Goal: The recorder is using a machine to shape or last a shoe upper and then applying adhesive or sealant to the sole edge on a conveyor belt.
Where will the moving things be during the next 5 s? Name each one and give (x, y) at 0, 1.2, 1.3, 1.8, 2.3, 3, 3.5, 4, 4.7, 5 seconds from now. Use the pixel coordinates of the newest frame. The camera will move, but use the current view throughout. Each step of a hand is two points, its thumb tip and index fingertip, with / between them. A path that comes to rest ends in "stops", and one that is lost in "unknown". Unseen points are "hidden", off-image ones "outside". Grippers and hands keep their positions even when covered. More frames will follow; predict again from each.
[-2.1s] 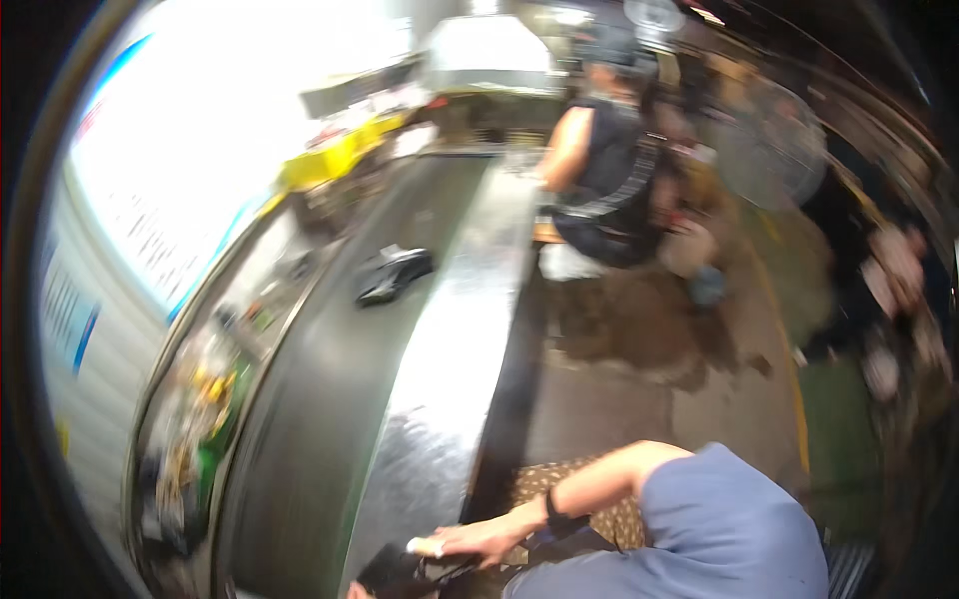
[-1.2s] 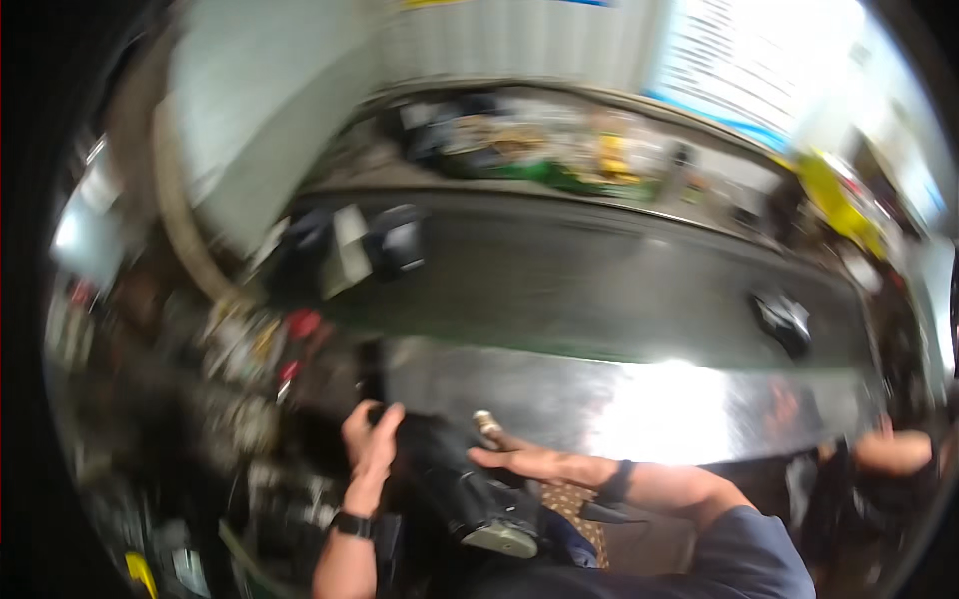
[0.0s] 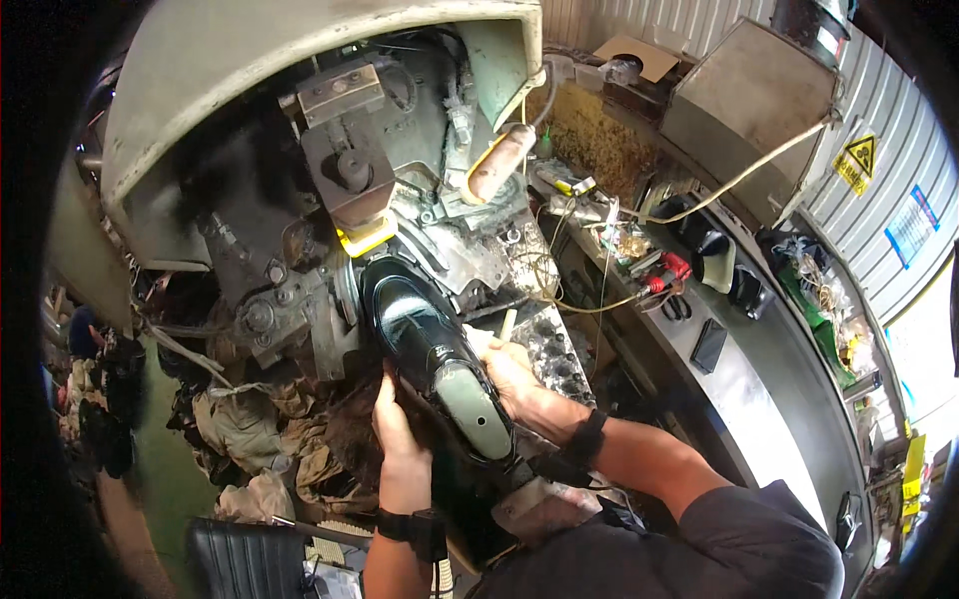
black leather shoe upper: (749, 292) (749, 292) (749, 292) (749, 292) (749, 292) (749, 292) (749, 292) (808, 356) (812, 425) (807, 421)
left hand: (388, 360)/(417, 346) (395, 380)/(409, 365) (395, 379)/(411, 365) (370, 466)/(340, 456) (407, 395)/(387, 362) (459, 394)/(402, 358) (606, 395)/(608, 372) (697, 354)/(688, 319) stops
right hand: (462, 342)/(455, 338) (467, 333)/(459, 332) (467, 331)/(457, 331) (459, 447)/(476, 367) (526, 345)/(501, 327) (695, 416)/(699, 392) (753, 352)/(761, 355) (800, 378)/(803, 378) (787, 490)/(783, 485) (783, 493)/(779, 491)

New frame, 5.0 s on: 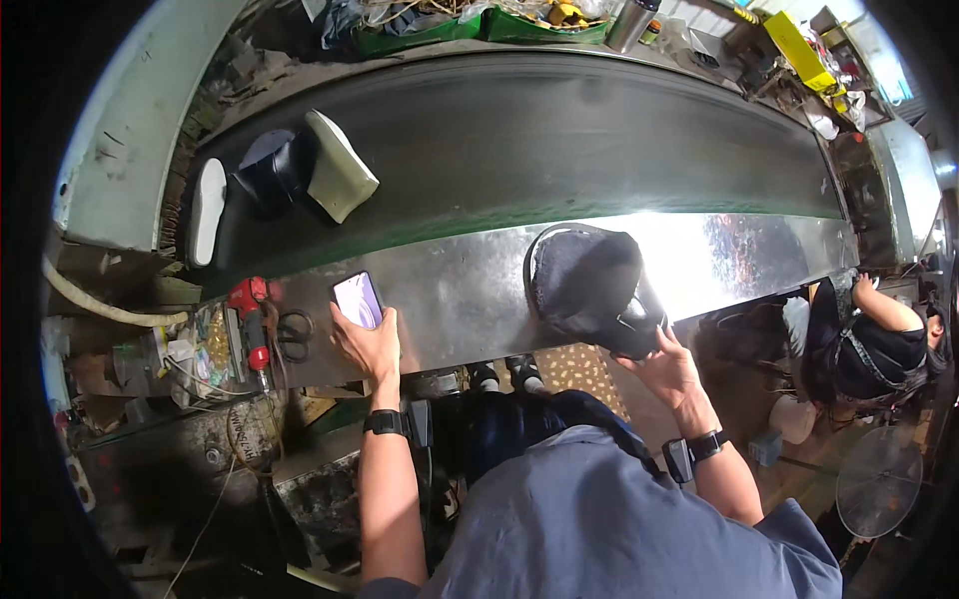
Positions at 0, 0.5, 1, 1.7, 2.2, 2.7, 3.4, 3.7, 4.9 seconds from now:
black leather shoe upper: (593, 288) (611, 298) (621, 304) (630, 223) (527, 282) (536, 305) (513, 318) (489, 384) outside
pale green shoe last: (339, 168) (339, 168) (371, 137) (535, 269) (551, 317) (565, 361) (566, 365) (566, 413) outside
left hand: (385, 311)/(332, 303) (369, 251)/(317, 241) (382, 167)/(365, 168) (570, 349)/(582, 334) (472, 223)/(471, 229) (490, 240)/(472, 248) (457, 264)/(447, 273) (389, 338)/(375, 344) outside
right hand: (660, 328)/(653, 311) (666, 344)/(655, 331) (656, 341)/(642, 333) (684, 271)/(661, 271) (555, 377)/(565, 358) (574, 382)/(584, 320) (578, 386)/(562, 305) (485, 337)/(474, 302) outside/(316, 591)

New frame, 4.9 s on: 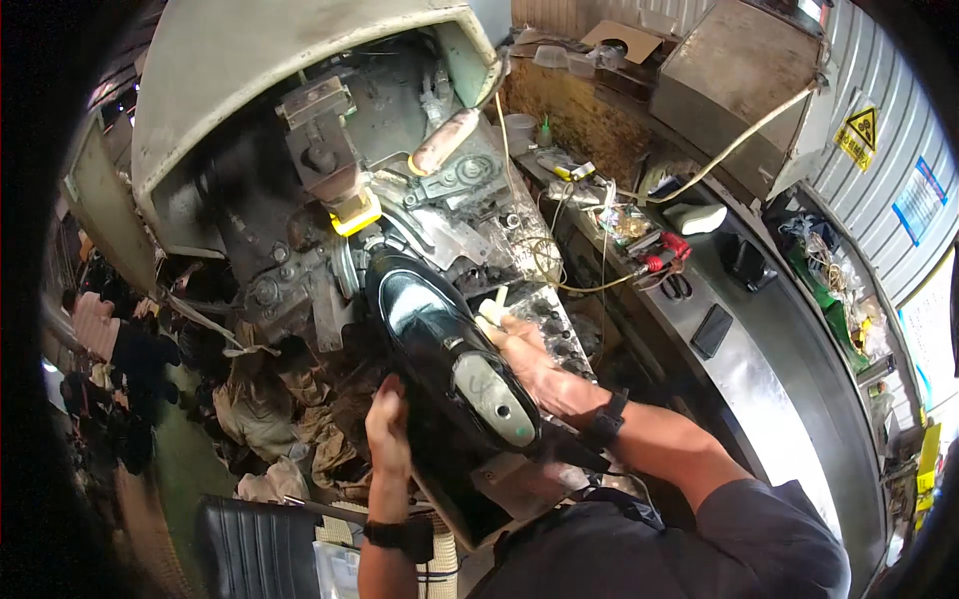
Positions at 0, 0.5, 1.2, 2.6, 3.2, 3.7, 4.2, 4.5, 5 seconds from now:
black leather shoe on green last: hidden hidden hidden hidden hidden (414, 518) (490, 521) (722, 417) hidden
black leather shoe upper: (437, 341) (426, 323) (426, 323) (416, 305) (419, 313) (429, 324) stops
pale green shoe last: (491, 397) (473, 390) (469, 392) (460, 375) (468, 368) (455, 367) stops
left hand: (403, 397)/(402, 371) (396, 350)/(418, 336) (395, 345)/(413, 331) (379, 429)/(360, 419) (494, 424)/(457, 428) (378, 515)/(362, 494) (340, 458)/(373, 424) (593, 348)/(610, 342) (726, 437)/(721, 419)
right hand: (481, 319)/(482, 317) (467, 312)/(461, 306) (459, 307)/(455, 304) (447, 406)/(460, 357) (462, 400)/(468, 359) (505, 472)/(491, 402) (597, 552)/(591, 468) (712, 468)/(773, 391) (837, 433)/(831, 430)

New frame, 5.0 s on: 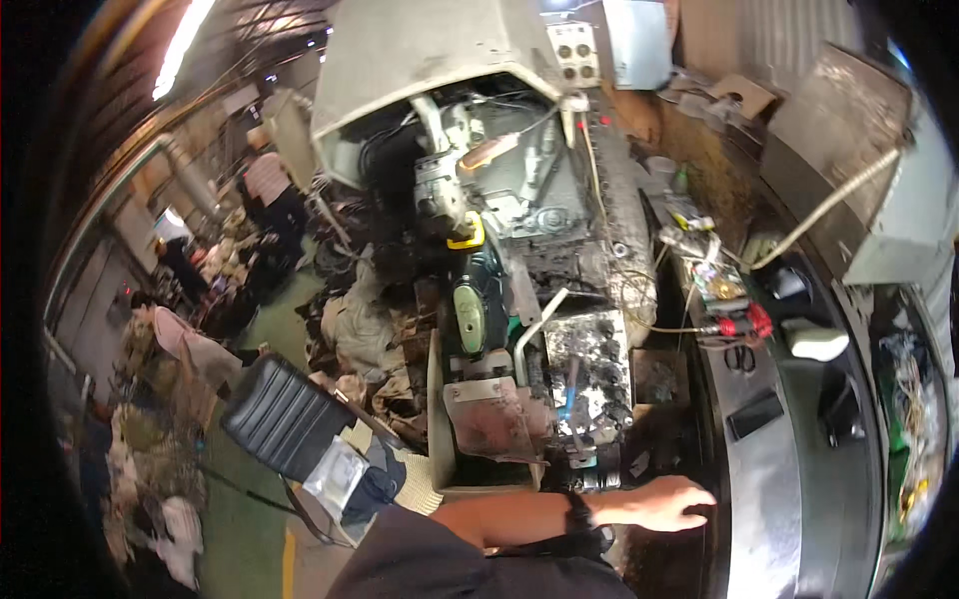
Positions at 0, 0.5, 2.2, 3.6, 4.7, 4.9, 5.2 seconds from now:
black leather shoe upper: (477, 292) (477, 292) (487, 282) (720, 478) hidden hidden hidden
pale green shoe last: (469, 319) (469, 319) (481, 308) (767, 503) hidden hidden hidden
black leather shoe upper: (839, 410) (839, 410) (839, 410) (839, 410) (853, 466) (838, 502) (781, 548)
pale green shoe last: (815, 341) (815, 341) (815, 341) (815, 341) (815, 341) (815, 341) (818, 379)
left hand: (698, 519)/(708, 500) (603, 473)/(611, 454) (448, 342)/(457, 336) (690, 404)/(690, 420) (695, 429)/(692, 424) (773, 412)/(773, 407) (788, 404)/(807, 362)
right hand: (831, 593)/(829, 587) (799, 422)/(810, 411) (489, 336)/(524, 293) (744, 510)/(766, 505) (855, 503)/(853, 507) (822, 551)/(825, 547) outside

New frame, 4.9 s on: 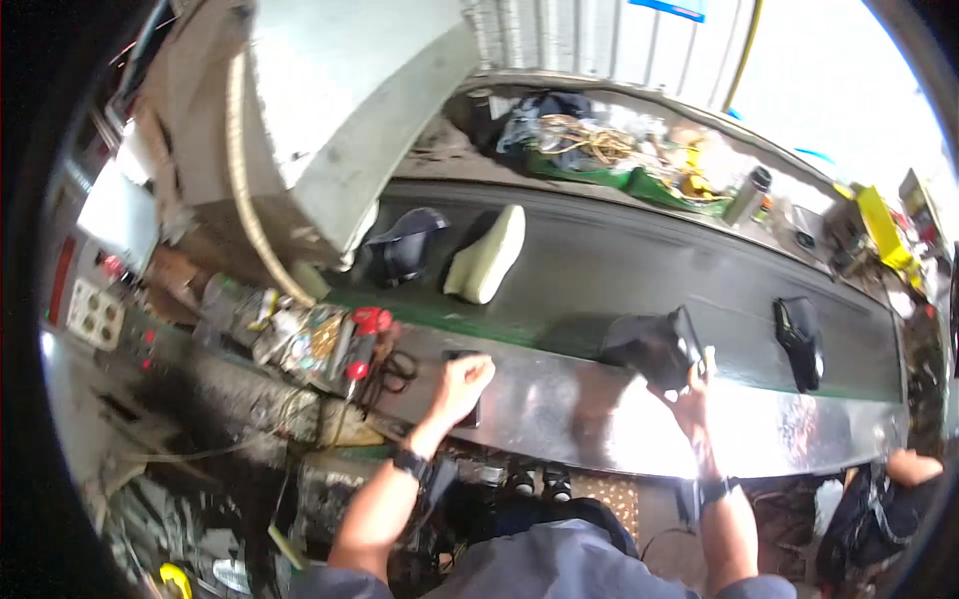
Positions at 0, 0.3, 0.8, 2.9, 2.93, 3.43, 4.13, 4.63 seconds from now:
black leather shoe upper: (656, 347) (656, 453) (677, 426) (547, 453) (546, 455) (425, 548) outside (273, 577)
pale green shoe last: (487, 256) (502, 257) (560, 346) (583, 510) (582, 514) outside outside outside
left hand: (493, 369)/(489, 360) (504, 309)/(474, 261) (543, 397)/(566, 369) (525, 385)/(519, 388) (521, 388)/(514, 391) (309, 518)/(315, 514) outside outside/(262, 596)
right hand: (699, 363)/(697, 345) (708, 506)/(685, 490) (711, 478)/(696, 467) (585, 546)/(593, 475) (589, 534)/(599, 464) (437, 545)/(426, 514) outside/(275, 597) (265, 574)/(264, 573)

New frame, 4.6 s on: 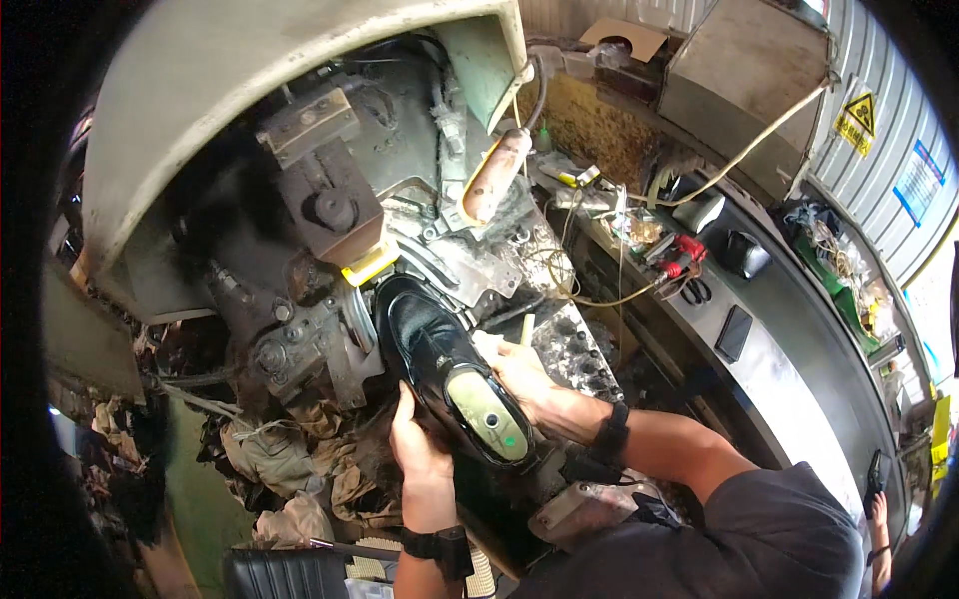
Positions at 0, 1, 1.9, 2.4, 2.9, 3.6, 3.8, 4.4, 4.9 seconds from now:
black leather shoe upper: (442, 359) (440, 374) (441, 363) (442, 368) (444, 372) (442, 369) (442, 369) (437, 352) (457, 326)
pale green shoe last: (487, 413) (505, 439) (500, 427) (501, 432) (505, 439) (501, 440) (501, 440) (496, 420) (518, 383)
left hand: (400, 381)/(426, 365) (409, 386)/(431, 368) (401, 381)/(429, 361) (405, 380)/(430, 360) (403, 378)/(432, 358) (455, 531)/(454, 527) (439, 517)/(436, 510) (418, 376)/(450, 352) (535, 399)/(453, 390)
right hand: (476, 343)/(467, 342) (477, 344)/(466, 336) (479, 343)/(477, 333) (477, 337)/(472, 330) (475, 334)/(467, 337) (584, 349)/(601, 334) (584, 329)/(592, 309) (472, 352)/(469, 337) (534, 349)/(534, 344)

